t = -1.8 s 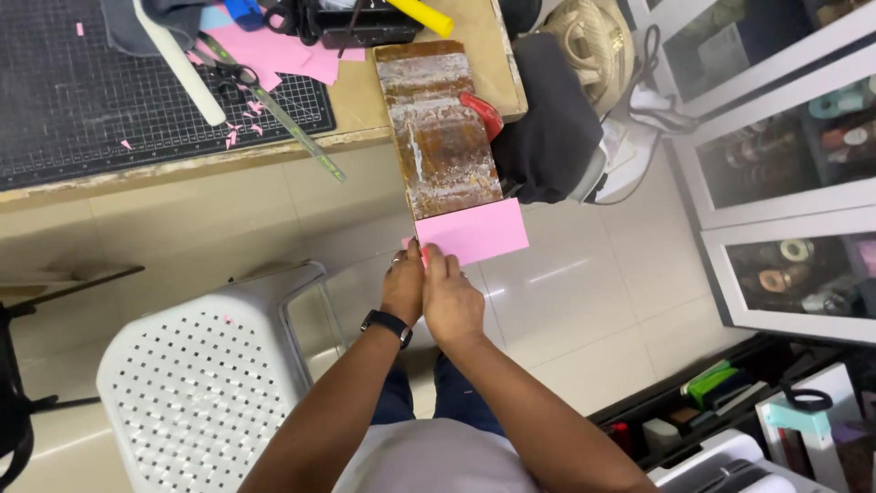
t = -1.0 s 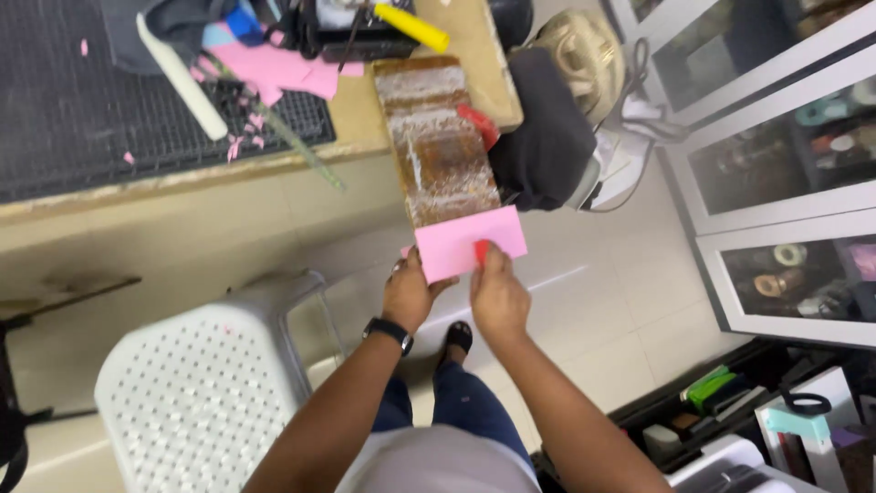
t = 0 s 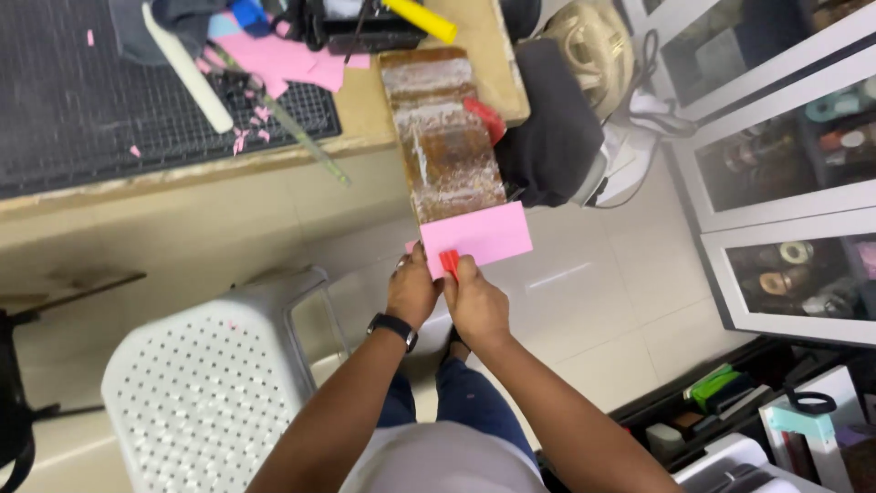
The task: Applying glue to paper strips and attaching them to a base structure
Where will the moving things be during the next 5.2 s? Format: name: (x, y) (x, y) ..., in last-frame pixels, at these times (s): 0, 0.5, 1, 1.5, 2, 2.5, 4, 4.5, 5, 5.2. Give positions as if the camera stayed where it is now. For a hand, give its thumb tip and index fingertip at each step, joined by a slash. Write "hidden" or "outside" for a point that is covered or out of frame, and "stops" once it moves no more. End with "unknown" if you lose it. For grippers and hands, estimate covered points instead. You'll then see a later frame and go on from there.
pink paper-covered box: (475, 238) (477, 236) (473, 241) (464, 242) (462, 243) (431, 319) outside stops
pink paper-covered box: hidden hidden hidden hidden hidden hidden outside outside (235, 305) (391, 303)
red plastic squeegee: (449, 262) (434, 263) (538, 232) (535, 241) (504, 224) (504, 211) hidden (402, 151) stops
left hand: (443, 282)/(422, 246) (442, 280)/(422, 248) (461, 276)/(421, 247) (455, 279)/(416, 250) (455, 283)/(423, 253) (411, 378)/(402, 359) outside outside (188, 302)/(228, 303) (380, 302)/(389, 288)
right hand: (446, 277)/(461, 271) (432, 280)/(444, 271) (525, 250)/(533, 247) (544, 250)/(544, 242) (518, 231)/(516, 221) (510, 222)/(504, 190) unknown

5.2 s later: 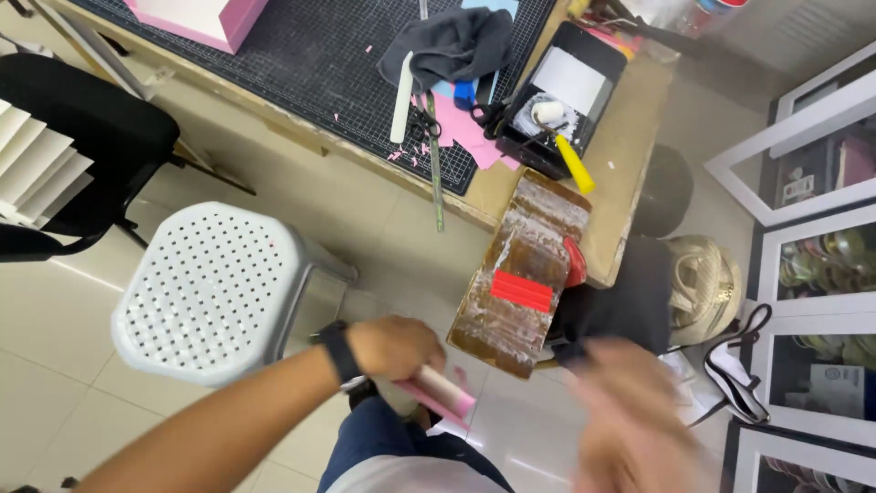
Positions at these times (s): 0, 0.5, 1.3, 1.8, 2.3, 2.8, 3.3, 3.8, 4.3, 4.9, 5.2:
pink paper-covered box: (435, 393) (514, 395) (521, 384) (504, 379) (484, 375) (492, 378) (486, 363) (477, 361) (480, 361) (507, 389) (507, 397)
yellow-handled glue roller: (567, 152) (567, 152) (567, 152) (558, 154) (594, 103) (576, 103) (582, 105) (575, 101) (583, 108) (553, 278) (542, 377)
left hand: (428, 385)/(441, 379) (501, 368)/(520, 371) (540, 378)/(499, 358) (515, 382)/(485, 371) (505, 385)/(470, 368) (506, 385)/(474, 370) (497, 370)/(493, 367) (499, 370)/(470, 363) (499, 371)/(469, 358) (496, 384)/(495, 372) (495, 391)/(492, 384)
right hand: (500, 394)/(498, 350) (524, 390)/(520, 383) (553, 304)/(540, 289) (575, 176)/(575, 147) (624, 112)/(607, 97) (603, 114)/(595, 100) (609, 116)/(599, 104) (598, 116)/(593, 101) (602, 119)/(596, 106) (586, 302)/(570, 270) (572, 399)/(551, 384)

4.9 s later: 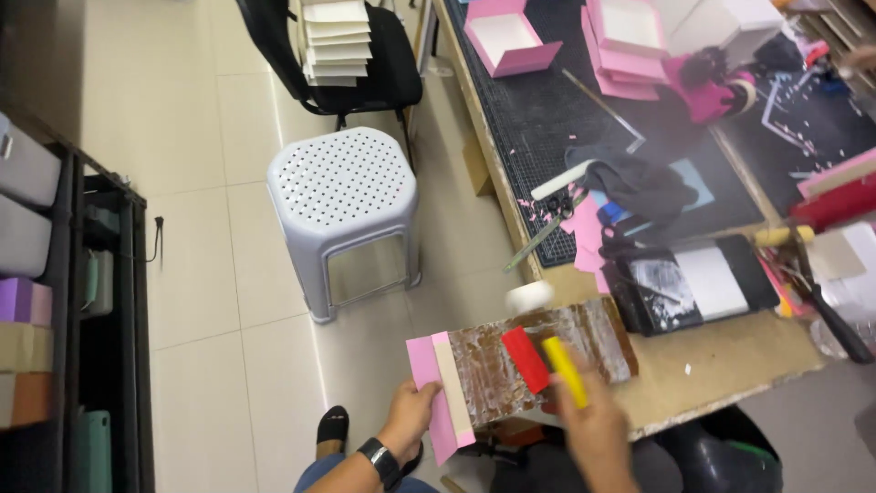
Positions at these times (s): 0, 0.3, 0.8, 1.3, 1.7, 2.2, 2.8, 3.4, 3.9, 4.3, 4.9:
pink paper-covered box: (441, 394) (435, 398) (427, 394) (427, 396) (426, 392) (425, 393) (429, 388) (431, 389) (438, 391) (448, 382) (467, 380)
red plastic squeegee: (526, 359) (526, 359) (526, 359) (526, 359) (526, 359) (526, 359) (526, 359) (526, 359) (526, 359) (520, 346) (382, 436)
yellow-handled glue roller: (554, 351) (471, 400) (450, 391) (448, 402) (446, 378) (448, 396) outside (499, 488) (655, 314) (643, 323) (643, 323)
left hand: (438, 381)/(445, 376) (432, 382)/(435, 379) (431, 381)/(438, 379) (428, 380)/(431, 381) (426, 379)/(432, 379) (426, 379)/(427, 381) (425, 378)/(427, 380) (425, 379)/(431, 377) (436, 390)/(439, 376) (451, 419)/(447, 369) (460, 369)/(468, 357)
right hand: (562, 377)/(573, 345) (479, 431)/(477, 396) (455, 427)/(460, 391) (455, 440)/(459, 404) (452, 427)/(458, 392) (453, 436)/(460, 401) outside outside/(514, 490) (649, 326)/(660, 324) (521, 354)/(543, 334) (406, 387)/(397, 399)

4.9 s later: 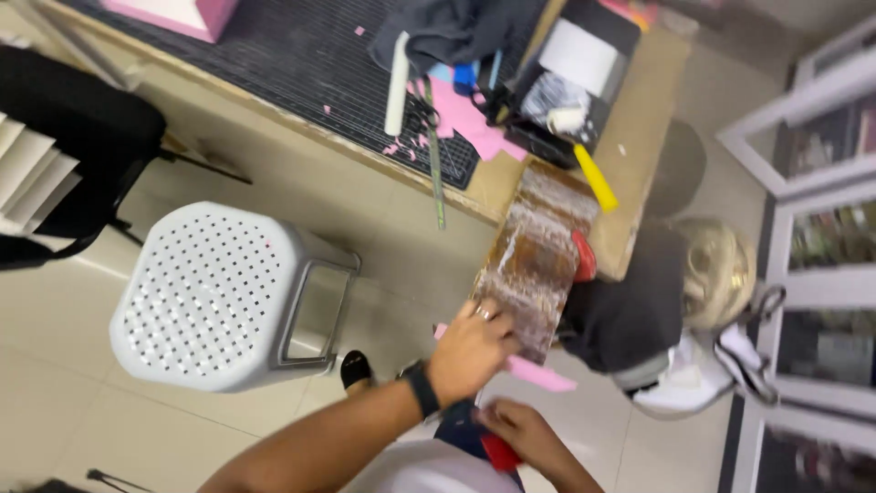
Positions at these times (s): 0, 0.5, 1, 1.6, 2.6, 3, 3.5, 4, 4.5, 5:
pink paper-covered box: (527, 370) (512, 359) (502, 352) (506, 342) (509, 348) (510, 347) (502, 346) (503, 346) stops
red plastic squeegee: (500, 452) (481, 402) (480, 403) (509, 360) (545, 379) (556, 372) (472, 335) (520, 358) (462, 341) (457, 328)
left hand: (513, 368)/(508, 352) (501, 347)/(501, 334) (484, 383)/(518, 340) (479, 360)/(511, 332) (477, 360)/(510, 331) (486, 366)/(512, 326) (473, 367)/(446, 298) (480, 363)/(461, 307) (473, 363)/(464, 318) (473, 361)/(463, 315)
right hand: (484, 413)/(486, 426) (505, 363)/(462, 368) (505, 357)/(480, 381) (515, 388)/(530, 371) (552, 392)/(553, 383) (540, 393)/(562, 373) (480, 368)/(503, 342) (502, 376)/(524, 351) (466, 361)/(469, 332) (471, 347)/(461, 330)

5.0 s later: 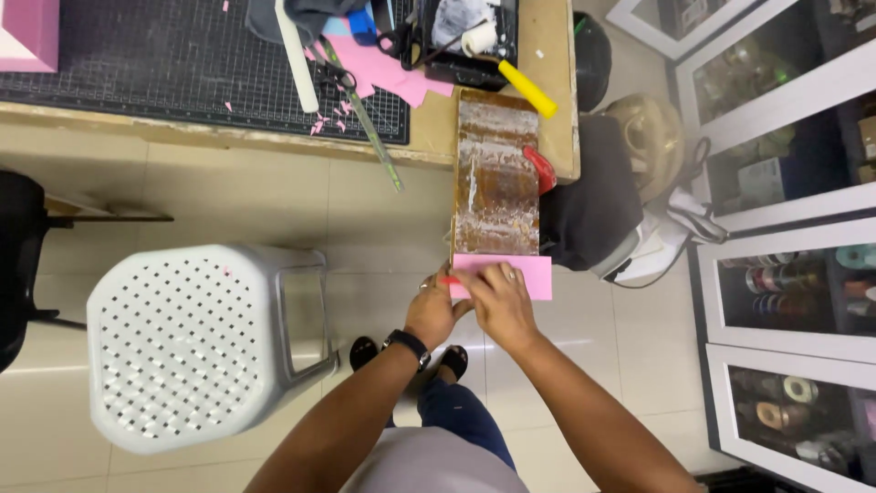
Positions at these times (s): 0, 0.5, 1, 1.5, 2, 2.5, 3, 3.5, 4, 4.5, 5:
red plastic squeegee: (450, 281) (487, 256) (480, 262) (480, 264) (483, 261) (481, 264) (482, 264) (483, 268) (473, 298) (459, 289) (455, 294)
dark grey cloth: (304, 14) (304, 14) outside outside outside (448, 324) (440, 324) (236, 365) (213, 369) stops
left hand: (474, 305)/(449, 267) (459, 316)/(425, 265) (325, 43)/outside outside outside (456, 295)/(448, 293) (442, 291)/(433, 292) (206, 332)/(161, 300) (486, 310)/(448, 256) (486, 313)/(456, 267) (482, 309)/(455, 266)
right hand: (471, 292)/(456, 281) (482, 271)/(499, 236) (471, 279)/(494, 242) (471, 280)/(492, 243) (473, 277)/(493, 239) (473, 283)/(491, 243) (473, 282)/(492, 243) (477, 283)/(492, 246) (483, 302)/(479, 293) (472, 289)/(467, 285) (466, 297)/(462, 290)

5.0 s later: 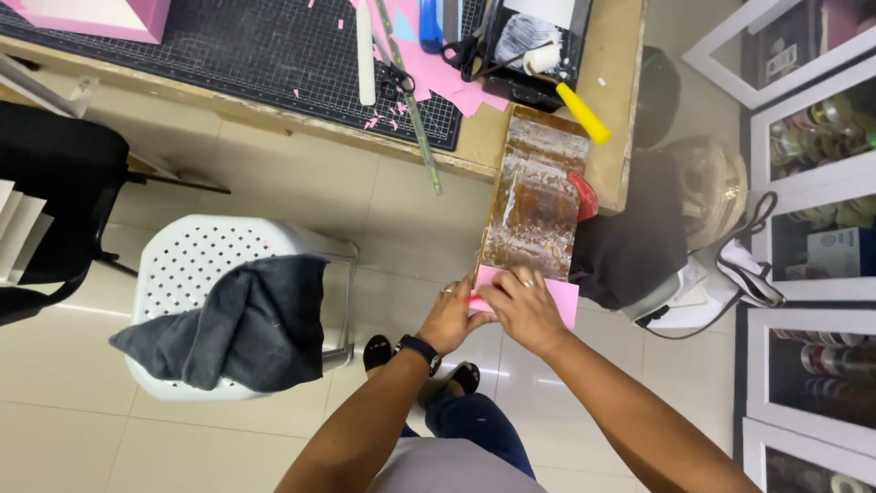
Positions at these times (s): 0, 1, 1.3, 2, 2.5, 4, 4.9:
red plastic squeegee: (474, 297) (524, 299) (487, 298) (474, 302) (508, 306) (546, 302) (538, 308)
right hand: (484, 302)/(481, 295) (519, 321)/(535, 306) (492, 313)/(497, 303) (482, 314)/(486, 306) (507, 319)/(516, 310) (551, 319)/(555, 311) (551, 318)/(551, 310)

